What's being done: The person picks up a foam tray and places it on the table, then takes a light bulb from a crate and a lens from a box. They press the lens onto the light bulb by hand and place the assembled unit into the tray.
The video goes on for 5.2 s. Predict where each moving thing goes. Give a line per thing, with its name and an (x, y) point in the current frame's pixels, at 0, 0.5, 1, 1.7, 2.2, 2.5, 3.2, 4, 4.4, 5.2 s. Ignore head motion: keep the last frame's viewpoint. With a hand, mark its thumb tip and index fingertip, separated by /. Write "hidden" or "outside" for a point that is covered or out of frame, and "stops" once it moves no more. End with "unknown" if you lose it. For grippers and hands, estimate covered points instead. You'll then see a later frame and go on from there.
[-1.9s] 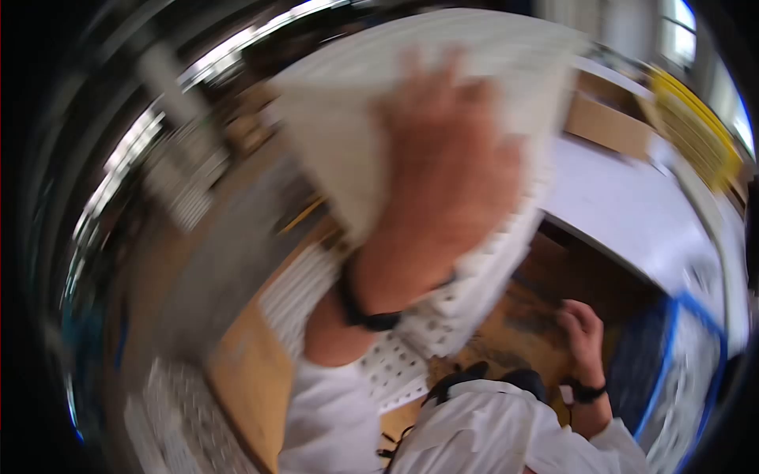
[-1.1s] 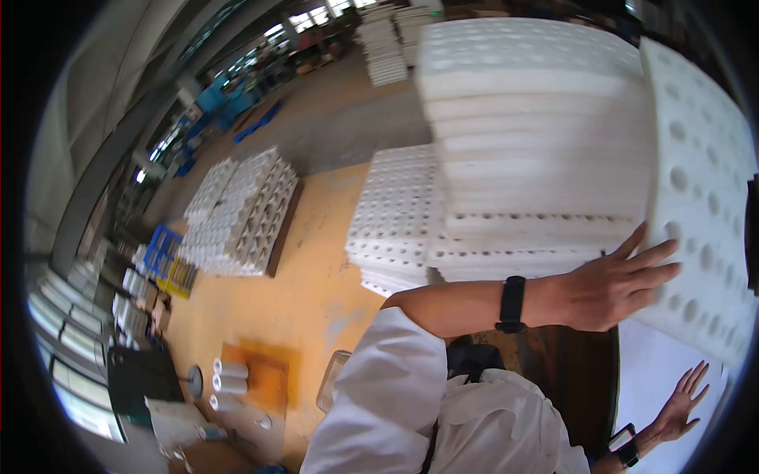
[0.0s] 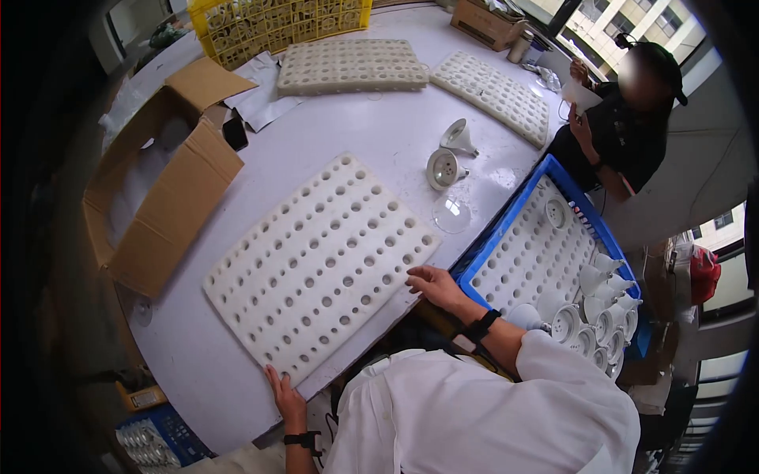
white conical light bulb: (444, 169) (443, 171) (427, 158) (238, 315) (256, 310) (256, 317) (239, 312) (226, 295) (228, 289) (236, 298)
stack of clear lenses: hidden hidden hidden (153, 178) (153, 178) (153, 178) (139, 170) (466, 181) (459, 204) (456, 215)
left hand: (293, 389)/(289, 379) (279, 394)/(280, 379) (314, 338)/(304, 325) (264, 319)/(255, 307) (262, 302)/(255, 296) (256, 307)/(250, 303) (231, 310)/(224, 306) (246, 298)/(241, 293) (247, 295)/(237, 293) (257, 305)/(249, 302)
right hand: (410, 277)/(407, 276) (465, 186)/(464, 167) (426, 182)/(430, 174) (202, 243)/(186, 219) (148, 185)/(137, 181) (164, 183)/(147, 174) (142, 170)/(124, 156) (477, 197)/(472, 162) (465, 215)/(448, 186) (445, 193)/(463, 182)

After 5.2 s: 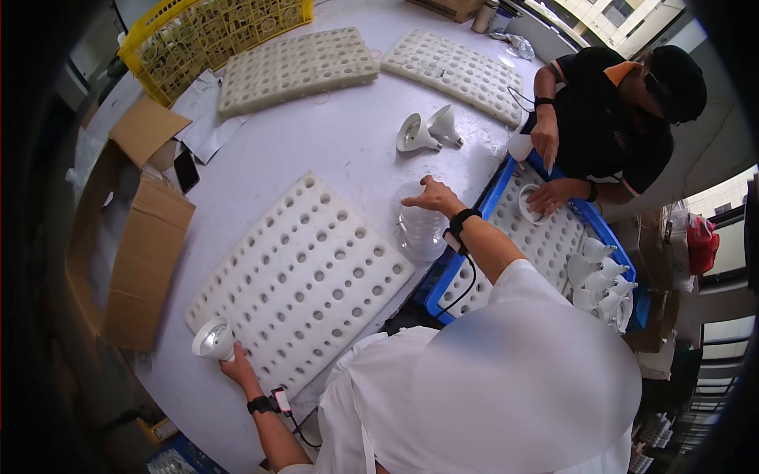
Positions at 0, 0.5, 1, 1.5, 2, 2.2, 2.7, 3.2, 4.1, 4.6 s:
white conical light bulb: (215, 340) (283, 329) (299, 327) (298, 328) (282, 345) (281, 347) (288, 342) (281, 350) (257, 349) (250, 343)
clear round lens: (414, 201) (344, 240) (281, 341) (288, 340) (291, 336) (292, 337) (292, 339) (285, 348) (248, 357) (257, 358)
left hand: (235, 343)/(228, 341) (299, 335)/(285, 325) (315, 338)/(299, 323) (309, 343)/(291, 325) (300, 349)/(276, 313) (299, 350)/(276, 312) (302, 343)/(268, 308) (290, 352)/(259, 314) (252, 349)/(259, 310) (275, 354)/(238, 328)
right hand: (404, 202)/(425, 182) (360, 266)/(341, 211) (323, 357)/(266, 315) (328, 357)/(272, 309) (330, 353)/(275, 310) (330, 353)/(274, 312) (328, 350)/(275, 320) (328, 352)/(275, 334) (285, 361)/(242, 319) (285, 347)/(253, 313)

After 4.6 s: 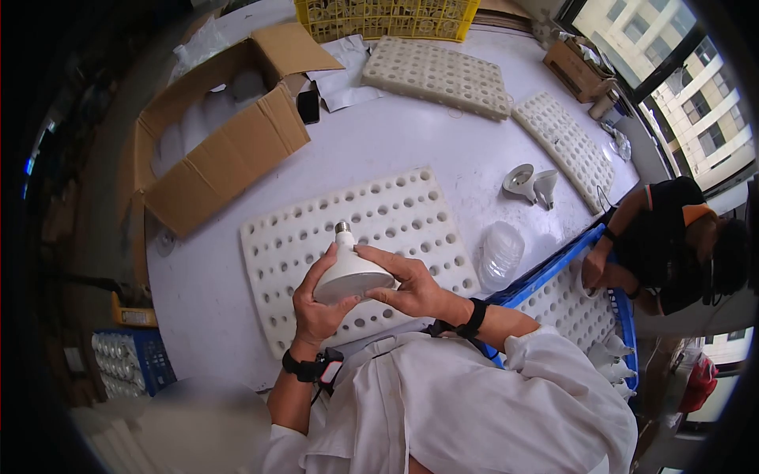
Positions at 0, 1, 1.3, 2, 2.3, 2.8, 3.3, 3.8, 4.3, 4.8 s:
white conical light bulb: (351, 271) (314, 272) (231, 246) (240, 247) stops
white conical light bulb: (519, 181) (519, 181) (519, 181) (519, 181) (519, 181) hidden hidden hidden (517, 171) (397, 265)
clear round lens: (353, 287) (315, 275) (230, 246) (238, 246) stops
left hand: (355, 296)/(334, 255) (316, 282)/(296, 256) (228, 245)/(223, 240) (233, 243)/(232, 244) (234, 240)/(234, 244) (279, 307)/(265, 306) (281, 353)/(273, 353) (288, 348)/(280, 346) (305, 321)/(300, 316) (416, 298)/(415, 268)
right hand: (371, 294)/(362, 249) (347, 250)/(344, 243) (424, 264)/(418, 265) (471, 260)/(465, 254) (519, 227)/(516, 221) (386, 164)/(378, 157) (354, 189)/(347, 184) (363, 218)/(358, 211) (511, 197)/(511, 202) (410, 306)/(408, 290)

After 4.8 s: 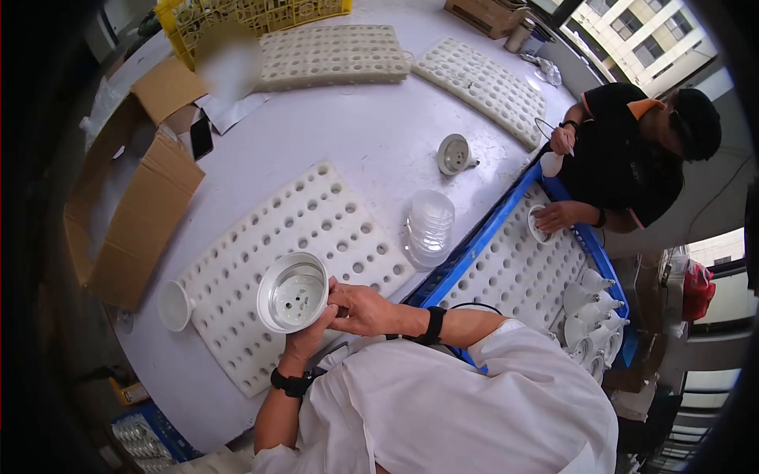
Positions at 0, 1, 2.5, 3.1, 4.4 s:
white conical light bulb: (293, 293) (302, 288) (302, 316) (305, 332) (263, 290)
clear round lens: hidden (415, 207) (335, 299) (332, 315) (264, 287)
left hand: (335, 313)/(325, 281) (319, 309)/(309, 293) (336, 321)/(316, 282) (332, 333)/(299, 279) (256, 291)/(266, 269)
right hand: (329, 324)/(322, 308) (407, 216)/(405, 177) (352, 332)/(306, 276) (350, 335)/(306, 323) (278, 306)/(266, 254)

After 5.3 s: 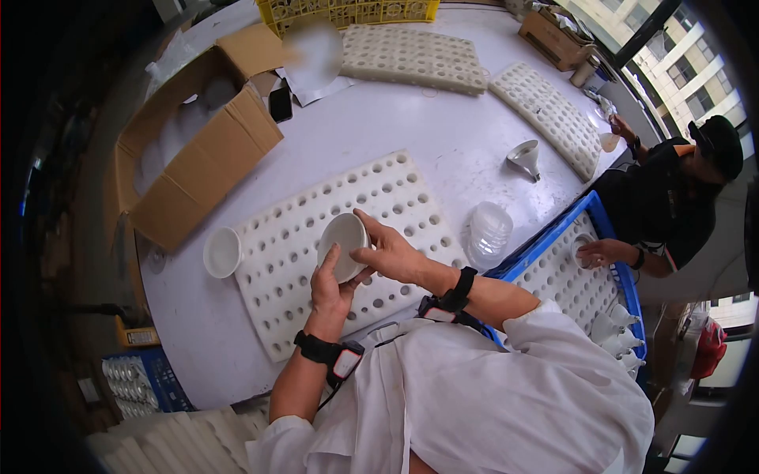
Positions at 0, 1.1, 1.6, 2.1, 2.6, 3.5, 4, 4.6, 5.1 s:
white conical light bulb: (345, 248) (337, 249) (308, 260) (267, 230) (271, 226) (266, 234) stops
white conical light bulb: (524, 158) (524, 158) (524, 158) (524, 158) (524, 158) (517, 159) (459, 207) (373, 272) (362, 273)
clear round lens: (343, 248) (336, 249) (307, 261) (266, 230) (270, 225) (265, 234) stops
left hand: (334, 243)/(344, 238) (343, 259)/(331, 237) (306, 261)/(294, 249) (263, 228)/(254, 225) (264, 224)/(256, 226) (358, 329)/(332, 290) (363, 317)/(333, 284) (392, 293)/(393, 276) (385, 294)/(378, 278)
right hand: (357, 251)/(357, 210) (354, 258)/(348, 217) (311, 263)/(308, 232) (362, 223)/(360, 229) (498, 179)/(487, 183) (521, 178)/(526, 179) (470, 244)/(466, 242) (482, 225)/(492, 205) (487, 219)/(502, 203)

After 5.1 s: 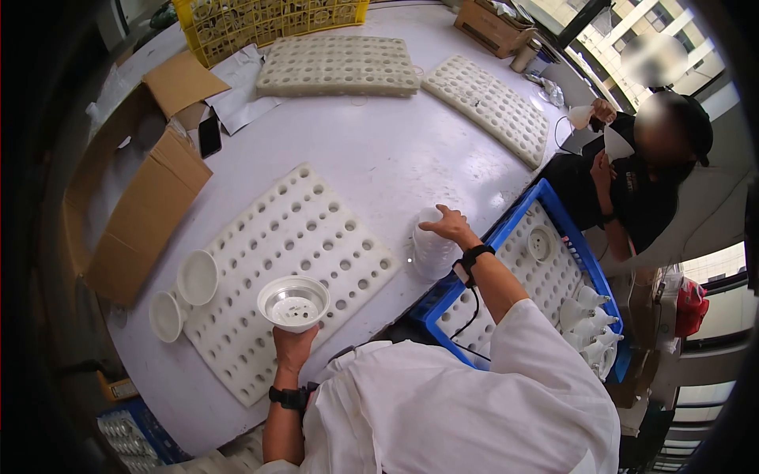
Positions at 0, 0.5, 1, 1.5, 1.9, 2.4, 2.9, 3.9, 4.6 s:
white conical light bulb: (293, 305) (340, 288) (334, 296) (333, 292) (324, 300) (322, 304) (297, 304) (303, 297) (307, 303)
clear round lens: (429, 225) (383, 249) (338, 292) (342, 286) (340, 293) (338, 298) (306, 307) (317, 316) (308, 304)
left hand: (316, 325)/(308, 309) (340, 309)/(325, 286) (330, 314)/(318, 299) (333, 316)/(318, 294) (352, 313)/(310, 276) (345, 322)/(307, 270) (295, 321)/(275, 276) (326, 325)/(299, 292) (308, 303)/(289, 276)
right hand: (422, 227)/(439, 206) (390, 276)/(379, 222) (352, 336)/(326, 262) (349, 330)/(325, 259) (349, 328)/(326, 265) (351, 322)/(316, 292) (323, 316)/(316, 243) (338, 322)/(320, 299) (317, 298)/(309, 268)

